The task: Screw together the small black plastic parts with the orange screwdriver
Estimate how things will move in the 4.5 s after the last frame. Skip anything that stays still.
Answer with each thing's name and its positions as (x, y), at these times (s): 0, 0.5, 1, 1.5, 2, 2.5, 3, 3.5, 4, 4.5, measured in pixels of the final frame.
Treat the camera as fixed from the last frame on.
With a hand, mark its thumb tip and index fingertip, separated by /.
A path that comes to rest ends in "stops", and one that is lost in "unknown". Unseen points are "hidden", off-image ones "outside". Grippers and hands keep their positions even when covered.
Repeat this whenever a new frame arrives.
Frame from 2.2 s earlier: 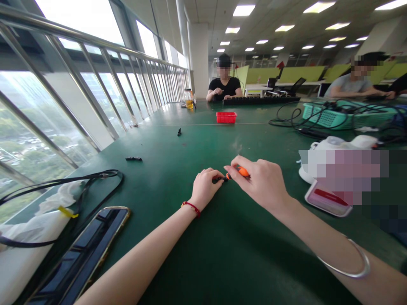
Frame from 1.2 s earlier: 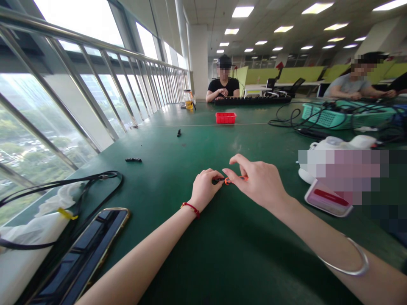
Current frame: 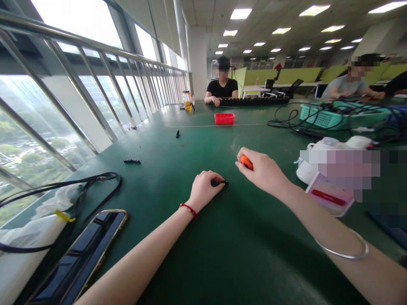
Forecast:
orange and black screwdriver: (245, 162) (240, 183) (243, 185) (243, 187) (244, 187) (243, 186) (245, 185) (242, 151) (229, 154) (229, 156)
right hand: (238, 165)/(239, 166) (229, 184)/(224, 183) (234, 186)/(228, 183) (235, 188)/(228, 187) (235, 188)/(226, 183) (235, 188)/(227, 184) (236, 186)/(229, 183) (241, 137)/(246, 143) (224, 144)/(231, 150) (222, 146)/(230, 152)

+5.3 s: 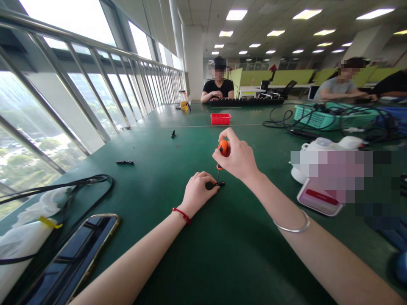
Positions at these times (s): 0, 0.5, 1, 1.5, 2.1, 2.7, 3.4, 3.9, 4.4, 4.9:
orange and black screwdriver: (221, 158) (222, 158) (222, 158) (222, 157) (224, 160) (222, 158) (222, 158) (223, 160) (229, 157) (230, 157)
right hand: (216, 150)/(218, 146) (216, 151)/(217, 145) (217, 153)/(218, 146) (218, 155)/(219, 146) (216, 150)/(222, 155) (212, 152)/(221, 155) (211, 154)/(220, 153) (215, 151)/(220, 153) (222, 146)/(228, 154) (225, 147)/(229, 153)

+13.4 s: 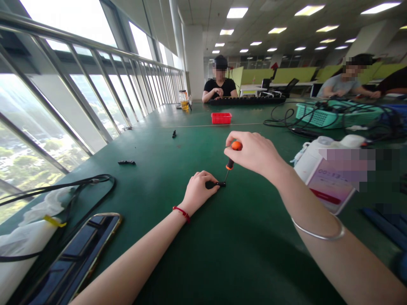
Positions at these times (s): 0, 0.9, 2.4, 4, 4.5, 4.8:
orange and black screwdriver: (231, 159) (232, 159) (230, 159) hidden hidden (162, 278)

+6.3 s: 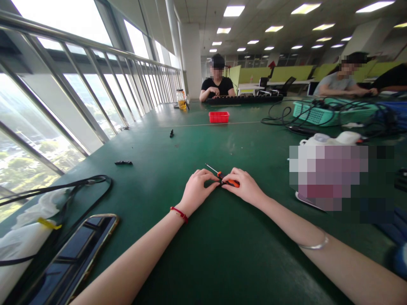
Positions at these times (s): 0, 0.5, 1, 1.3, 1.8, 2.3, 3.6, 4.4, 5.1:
orange and black screwdriver: (225, 178) (225, 179) (226, 177) (228, 173) (222, 177) (237, 164) (234, 170) stops
small black plastic part: (215, 182) (219, 182) (217, 182) (217, 178) (216, 183) (214, 179) (140, 181) stops
left hand: (218, 183)/(219, 183) (219, 183)/(219, 184) (218, 183)/(218, 182) (214, 180)/(214, 180) (216, 185)/(217, 184) (214, 183)/(215, 182) (144, 183)/(142, 186) (142, 180)/(139, 182) (142, 179)/(139, 183)
right hand: (223, 185)/(222, 184) (223, 186)/(222, 184) (222, 185)/(222, 183) (222, 183)/(223, 175) (222, 184)/(220, 181) (236, 168)/(231, 169) (234, 170)/(229, 174) stops

